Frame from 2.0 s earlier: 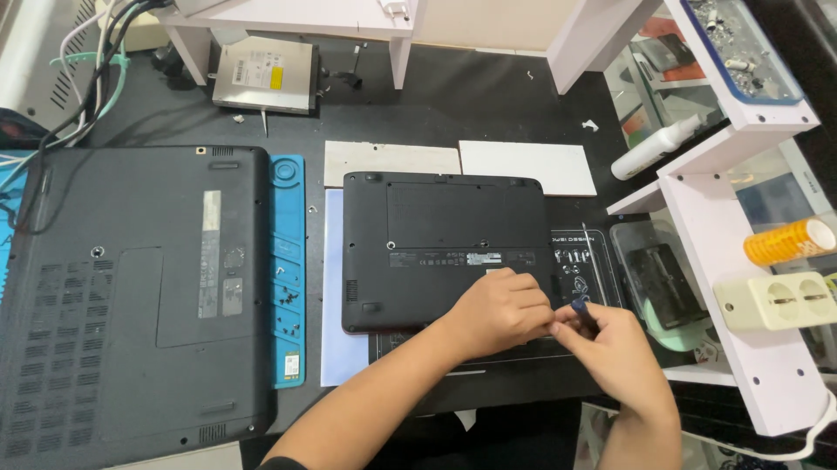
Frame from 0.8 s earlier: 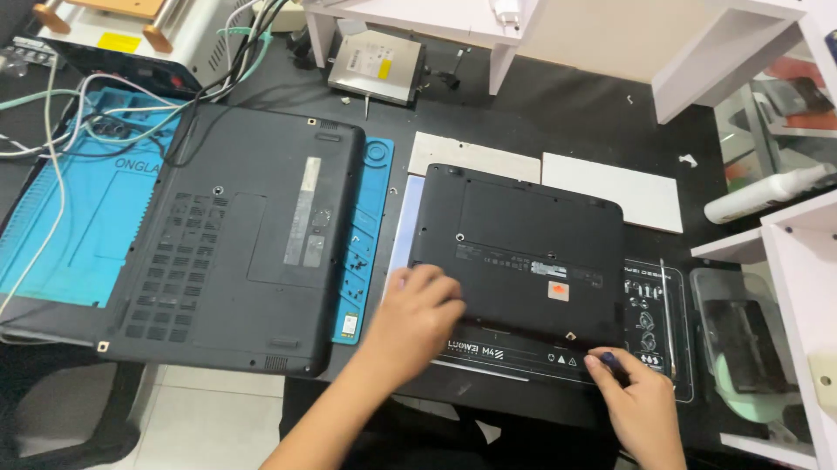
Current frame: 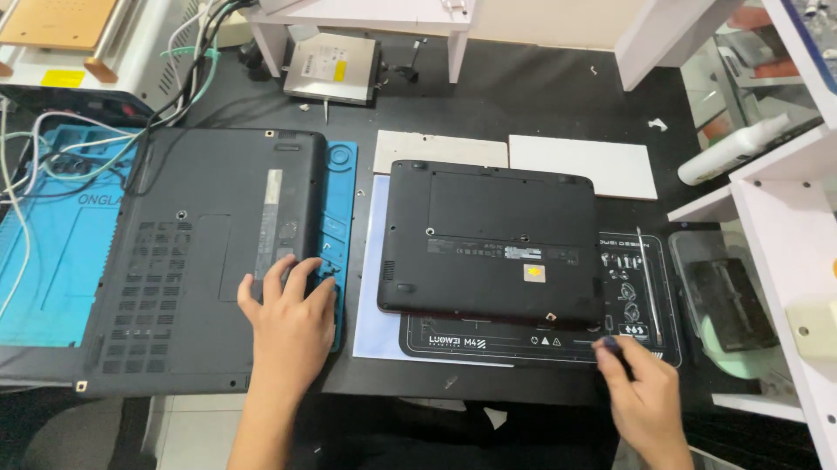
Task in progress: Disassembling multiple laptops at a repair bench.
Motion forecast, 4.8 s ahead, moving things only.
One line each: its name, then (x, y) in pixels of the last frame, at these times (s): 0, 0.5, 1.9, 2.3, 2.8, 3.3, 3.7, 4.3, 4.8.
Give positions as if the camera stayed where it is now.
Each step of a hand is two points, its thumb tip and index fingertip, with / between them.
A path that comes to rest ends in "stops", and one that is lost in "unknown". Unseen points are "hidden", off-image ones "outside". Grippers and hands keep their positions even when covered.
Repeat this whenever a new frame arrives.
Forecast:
black screwdriver with blue cap: (611, 349) (751, 367) (683, 302) (706, 301) (696, 294) (689, 288) (705, 295) (702, 305) (795, 359)
left hand: (329, 302)/(336, 288) (525, 346)/(549, 303) (581, 337)/(598, 287) (680, 315)/(686, 301) (674, 316)/(673, 302) (674, 313)/(667, 297) (673, 319)/(669, 304) (673, 320)/(668, 300) (633, 336)/(647, 302)
right hand: (603, 352)/(603, 342) (779, 360)/(806, 356) (704, 295)/(743, 257) (719, 303)/(772, 262) (693, 289)/(717, 251) (689, 284)/(727, 246) (708, 278)/(731, 247) (683, 292)/(706, 275) outside

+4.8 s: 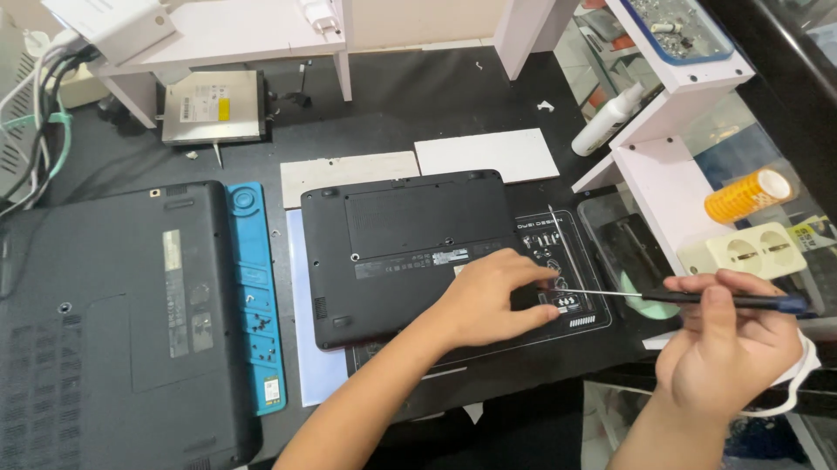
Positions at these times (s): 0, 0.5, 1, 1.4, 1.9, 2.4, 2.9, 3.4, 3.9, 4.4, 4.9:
black screwdriver with blue cap: (680, 298) (607, 302) (585, 308) (596, 315) (549, 315) (452, 311) (439, 313) (433, 313) (413, 302) (421, 294) (390, 302)
left hand: (549, 312)/(556, 277) (448, 347)/(449, 335) (242, 379)/(239, 365) (250, 374)/(257, 354) (361, 374)/(353, 336) (396, 378)/(380, 322) (397, 377)/(382, 323) (397, 376)/(381, 322) (394, 325)/(398, 290) (409, 316)/(412, 301) (405, 324)/(410, 307)
right hand: (714, 286)/(720, 282) (637, 293)/(640, 289) (613, 295)/(615, 293) (616, 299)/(618, 301) (563, 301)/(615, 275) (460, 300)/(495, 258) (445, 301)/(469, 255) (436, 308)/(451, 252) (414, 306)/(411, 278) (408, 292)/(429, 252) (386, 310)/(378, 284)

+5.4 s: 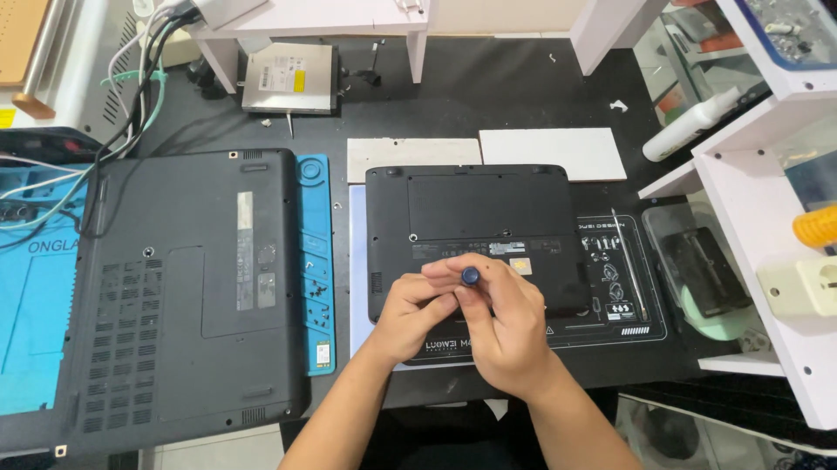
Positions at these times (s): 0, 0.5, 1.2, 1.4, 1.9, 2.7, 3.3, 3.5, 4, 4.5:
black screwdriver with blue cap: (469, 278) (480, 290) (483, 284) (477, 281) (486, 276) (487, 274) (544, 281) (597, 278) (600, 283) (591, 297)
left hand: (454, 302)/(471, 287) (460, 318)/(467, 298) (461, 303)/(472, 298) (465, 306)/(468, 288) (464, 303)/(468, 287) (467, 306)/(472, 293) (451, 309)/(459, 290) (470, 313)/(473, 288) (455, 317)/(455, 312) (298, 328)/(299, 332)
right hand: (464, 283)/(455, 262) (471, 290)/(460, 267) (463, 287)/(462, 243) (461, 285)/(468, 255) (474, 284)/(465, 259) (476, 288)/(478, 273) (519, 286)/(521, 269) (580, 273)/(582, 258) (594, 280)/(664, 249) (604, 296)/(655, 276)

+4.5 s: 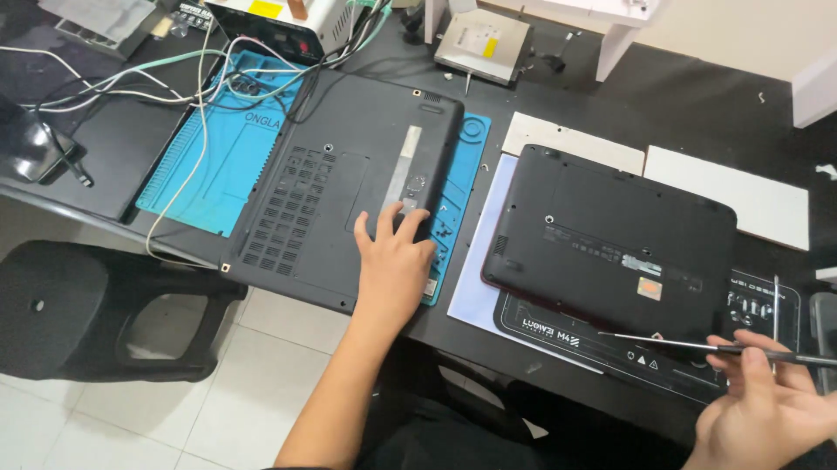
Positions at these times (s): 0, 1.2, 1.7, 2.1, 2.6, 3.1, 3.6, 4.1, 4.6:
black screwdriver with blue cap: (726, 349) (594, 254) (564, 246) (553, 225) (557, 226) (543, 235) (557, 236) (605, 264) (651, 312)
left hand: (426, 255)/(425, 259) (496, 303)/(485, 261) (494, 291)/(486, 251) (528, 244)/(534, 237) (532, 253)/(544, 234) (539, 254)/(553, 236) (541, 255)/(544, 235) (485, 286)/(483, 258) (489, 303)/(490, 294)
right hand: (745, 354)/(826, 357) (581, 258)/(670, 215) (557, 255)/(590, 198) (543, 241)/(539, 200) (554, 209)/(537, 178) (541, 229)/(535, 193) (529, 240)/(550, 208) (603, 264)/(632, 237) (652, 310)/(685, 289)

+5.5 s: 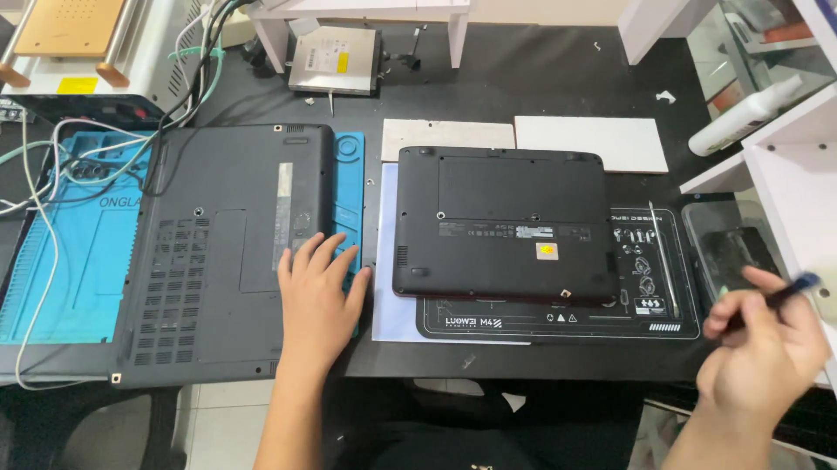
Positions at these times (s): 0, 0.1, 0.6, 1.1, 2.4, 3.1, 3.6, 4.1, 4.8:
black screwdriver with blue cap: (772, 299) (714, 262) (608, 177) (642, 177) (604, 186) (598, 180) (603, 173) (587, 168) (747, 168)
left hand: (364, 271)/(353, 249) (387, 254)/(374, 229) (427, 169)/(403, 144) (406, 167)/(395, 136) (397, 165)/(390, 157) stops
right hand: (745, 294)/(739, 281) (689, 266)/(693, 250) (578, 184)/(606, 194) (606, 174)/(632, 183) (608, 159)/(673, 112) (605, 149)/(638, 133) (610, 142)/(642, 119) (597, 144)/(634, 102) (747, 176)/outside

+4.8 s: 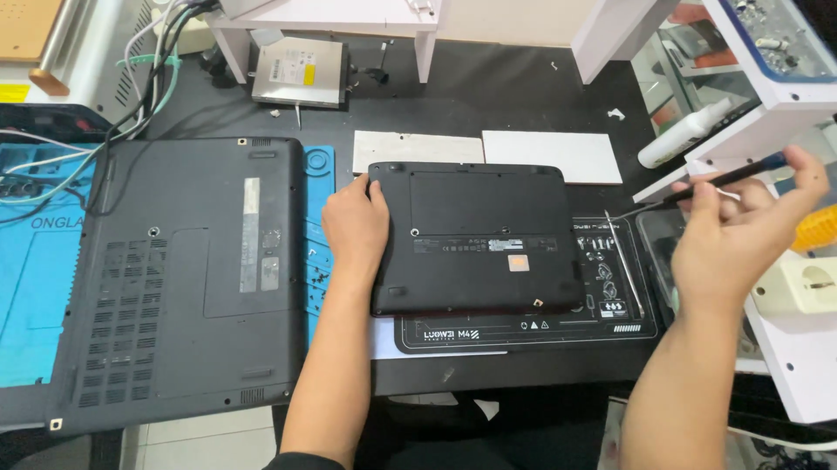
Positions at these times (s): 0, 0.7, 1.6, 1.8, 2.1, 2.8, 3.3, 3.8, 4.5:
black screwdriver with blue cap: (700, 187) (643, 178) (651, 134) (640, 138) (641, 137) (631, 121) (587, 114) (554, 124) (478, 117)
right hand: (700, 194)/(776, 160) (649, 160)/(686, 129) (684, 112)/(694, 99) (671, 110)/(679, 99) (671, 109)/(679, 98) (649, 101)/(651, 81) (614, 90)/(648, 36) (562, 95)/(584, 59) (509, 92)/(519, 28)

